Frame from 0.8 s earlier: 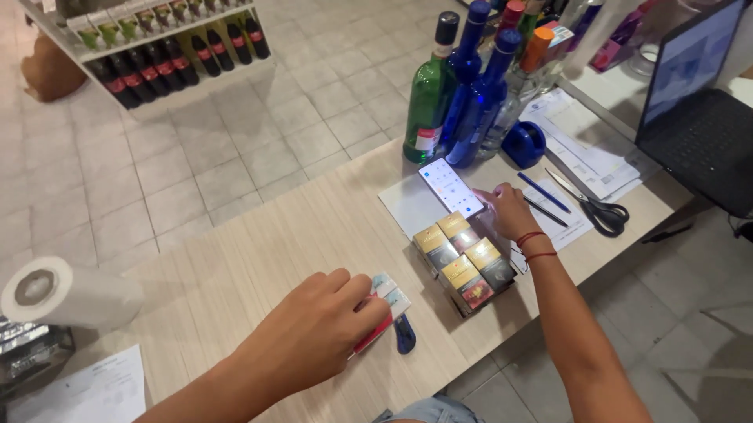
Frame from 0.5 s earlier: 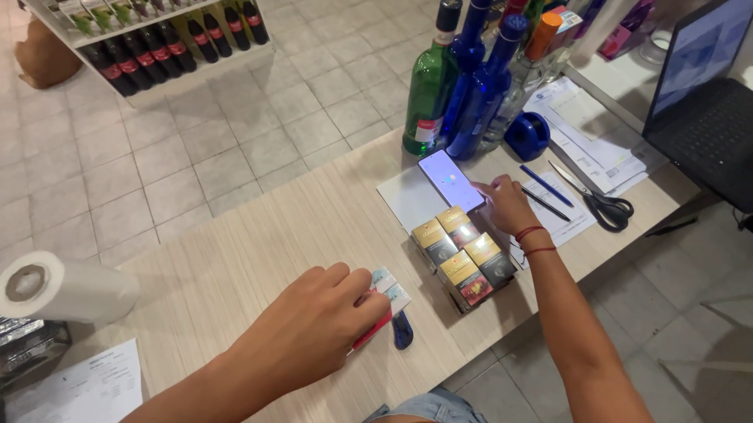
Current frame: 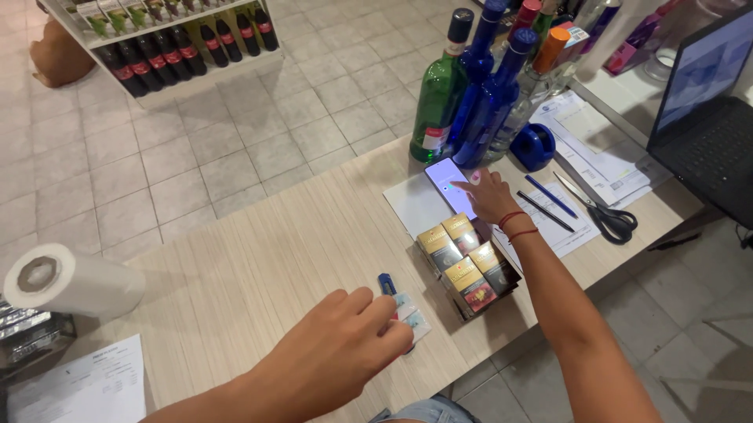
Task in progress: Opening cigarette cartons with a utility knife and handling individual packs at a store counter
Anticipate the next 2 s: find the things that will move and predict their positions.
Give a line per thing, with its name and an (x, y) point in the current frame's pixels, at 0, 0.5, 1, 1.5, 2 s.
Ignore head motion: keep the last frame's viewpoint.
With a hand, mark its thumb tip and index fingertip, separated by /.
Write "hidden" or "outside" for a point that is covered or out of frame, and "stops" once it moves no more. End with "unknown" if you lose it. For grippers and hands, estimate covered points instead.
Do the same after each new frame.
red and white cigarette carton in clear wrap: (407, 321) (397, 322) (387, 370) (356, 339) (341, 344)
left hand: (359, 335)/(383, 344) (384, 348)/(377, 348) (360, 368)/(348, 400) (368, 360)/(354, 372) (330, 348)/(316, 351)
right hand: (470, 191)/(452, 181) (414, 316)/(395, 289) (363, 401)/(364, 359) (357, 356)/(366, 321) (382, 314)/(389, 295)

